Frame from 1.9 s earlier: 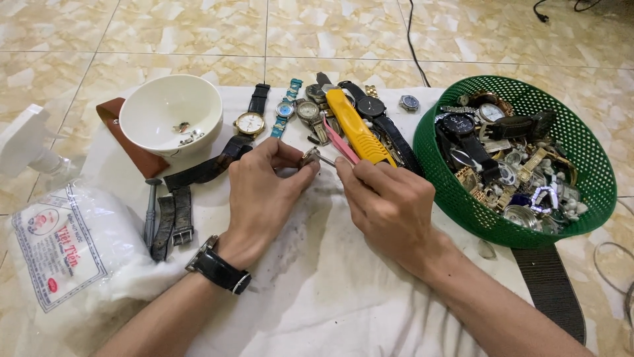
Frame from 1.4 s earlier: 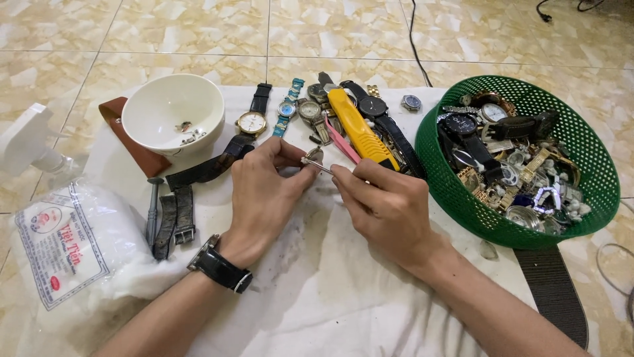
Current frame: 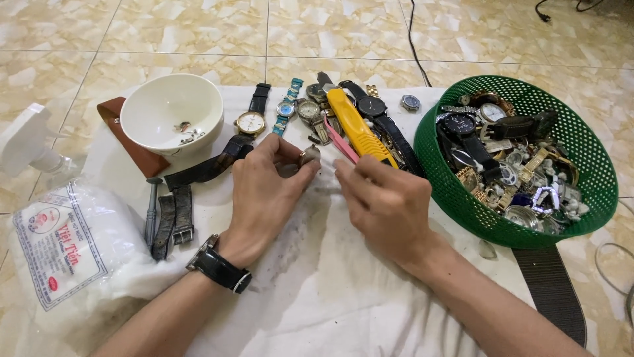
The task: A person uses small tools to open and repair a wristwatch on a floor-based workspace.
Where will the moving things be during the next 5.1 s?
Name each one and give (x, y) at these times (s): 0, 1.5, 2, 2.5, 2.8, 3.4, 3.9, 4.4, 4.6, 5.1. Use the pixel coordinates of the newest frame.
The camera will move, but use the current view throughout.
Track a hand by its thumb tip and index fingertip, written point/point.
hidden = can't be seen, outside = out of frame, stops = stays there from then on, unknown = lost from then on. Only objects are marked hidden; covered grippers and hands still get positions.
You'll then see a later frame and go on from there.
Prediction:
left hand: (317, 165)/(307, 161) (313, 162)/(309, 153) (312, 161)/(309, 154) (314, 162)/(309, 152) (314, 158)/(311, 150) (318, 164)/(311, 155) (316, 166)/(311, 153) (320, 175)/(312, 145) stops

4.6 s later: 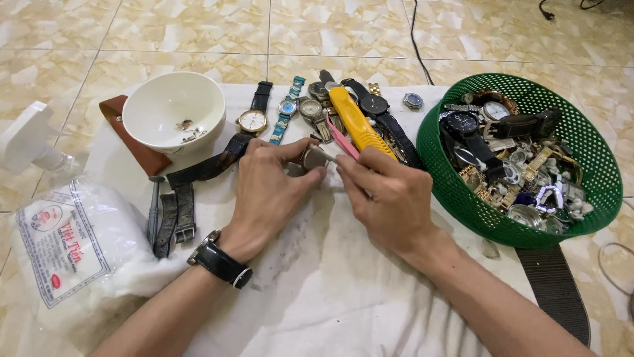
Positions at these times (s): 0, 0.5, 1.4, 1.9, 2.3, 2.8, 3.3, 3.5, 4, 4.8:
metal tweezers: (332, 159) (328, 164) (330, 163) (331, 164) (336, 159) (329, 168) (328, 168) (324, 172) stops
left hand: (321, 174)/(314, 145) (322, 173)/(316, 145) (325, 171)/(317, 157) (324, 171)/(316, 159) (324, 171)/(316, 160) (322, 172)/(315, 158) (320, 171)/(316, 159) (322, 170)/(317, 160) (320, 173)/(318, 160) (324, 172)/(319, 154)
right hand: (341, 164)/(339, 169) (336, 169)/(334, 176) (339, 168)/(333, 170) (338, 167)/(335, 172) (341, 162)/(343, 177) (338, 177)/(335, 179) (339, 174)/(334, 178) (336, 181)/(333, 183) stops

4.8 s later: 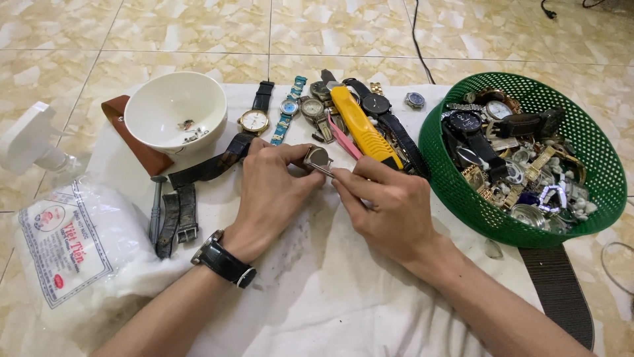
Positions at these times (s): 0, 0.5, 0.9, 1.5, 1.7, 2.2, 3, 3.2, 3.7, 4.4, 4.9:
metal tweezers: (327, 173) (334, 167) (342, 164) stops
left hand: (326, 171)/(321, 153) (327, 171)/(319, 151) (323, 165)/(319, 146) (320, 156)/(323, 148) (317, 154)/(319, 147) (314, 154)/(318, 144) (314, 154)/(318, 144) (315, 157)/(318, 146) (319, 164)/(319, 150) stops
right hand: (340, 177)/(332, 181) (344, 173)/(336, 169) (352, 173)/(341, 164) (356, 171)/(345, 163) (357, 169)/(348, 162) (354, 172)/(347, 160) (351, 172)/(345, 159) (353, 170)/(344, 160) (346, 170)/(337, 163) (352, 164)/(343, 163) (351, 168)/(343, 164)

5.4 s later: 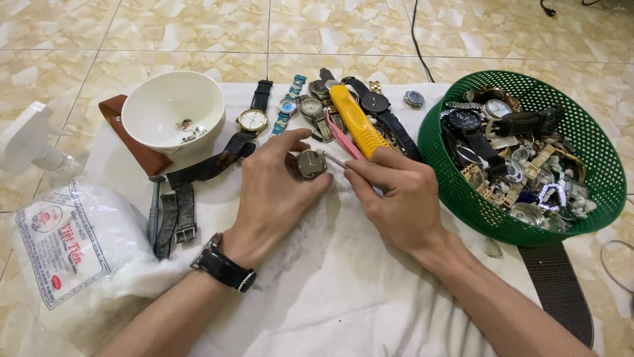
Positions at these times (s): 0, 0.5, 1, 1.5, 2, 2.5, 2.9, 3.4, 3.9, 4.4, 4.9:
metal tweezers: (340, 164) (334, 175) (327, 160) (325, 157) (324, 156) (325, 160) (332, 160) (336, 161) (342, 164) stops
left hand: (327, 174)/(309, 133) (320, 179)/(301, 128) (314, 178)/(289, 125) (316, 179)/(281, 120) (316, 180)/(279, 119) (316, 179)/(282, 122) (313, 178)/(287, 119) (325, 179)/(294, 131) (320, 181)/(305, 130) (315, 182)/(304, 127) (313, 181)/(302, 131)
right hand: (351, 172)/(341, 163) (341, 176)/(338, 181) (332, 171)/(331, 169) (331, 165)/(333, 167) (332, 163)/(326, 162) (332, 166)/(329, 169) (342, 168)/(340, 171) (347, 167)/(345, 162) (354, 171)/(352, 165) (353, 180)/(348, 171) (349, 177)/(344, 166)

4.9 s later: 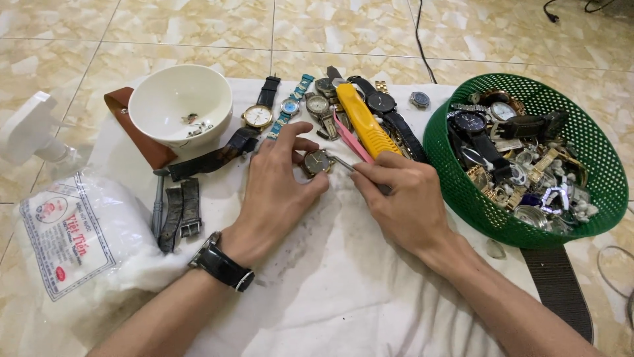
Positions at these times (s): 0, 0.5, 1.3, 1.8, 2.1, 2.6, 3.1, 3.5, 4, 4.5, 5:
metal tweezers: (348, 167) (346, 163) (349, 171) (350, 163) (351, 164) (337, 168) (340, 174) (343, 165) (336, 174) (341, 168) (331, 176)
left hand: (320, 179)/(311, 129) (319, 180)/(311, 127) (321, 175)/(316, 127) (319, 179)/(311, 125) (320, 180)/(312, 127) (323, 181)/(305, 119) (309, 177)/(303, 122) (308, 178)/(301, 121) stops
right hand: (357, 176)/(352, 166) (354, 171)/(352, 163) (362, 183)/(358, 172) (361, 172)/(358, 163) (362, 173)/(358, 164) (347, 175)/(341, 168) (357, 186)/(348, 175) (356, 172)/(350, 168) (347, 182)/(339, 176) (352, 175)/(350, 179) (339, 183)/(333, 184)

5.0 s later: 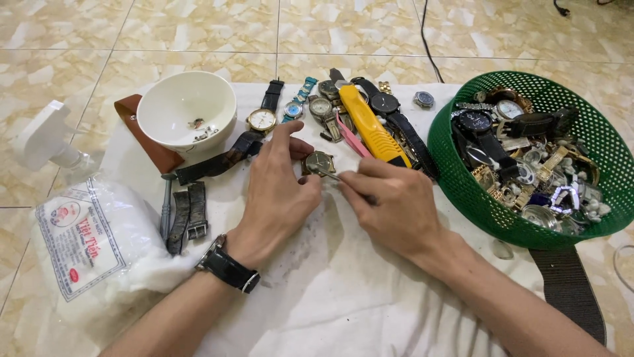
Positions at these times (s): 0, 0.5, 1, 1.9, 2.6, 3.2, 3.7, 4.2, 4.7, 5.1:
metal tweezers: (334, 177) (348, 173) (341, 166) (344, 167) (337, 172) (337, 163) (347, 164) (350, 172) (342, 164) (359, 169)
right hand: (342, 184)/(336, 184) (357, 181)/(353, 179) (348, 175)/(348, 175) (355, 176)/(353, 179) (349, 180)/(342, 180) (347, 172)/(341, 169) (357, 171)/(353, 168) (363, 179)/(355, 175) (354, 172)/(349, 170) (369, 177)/(365, 170)

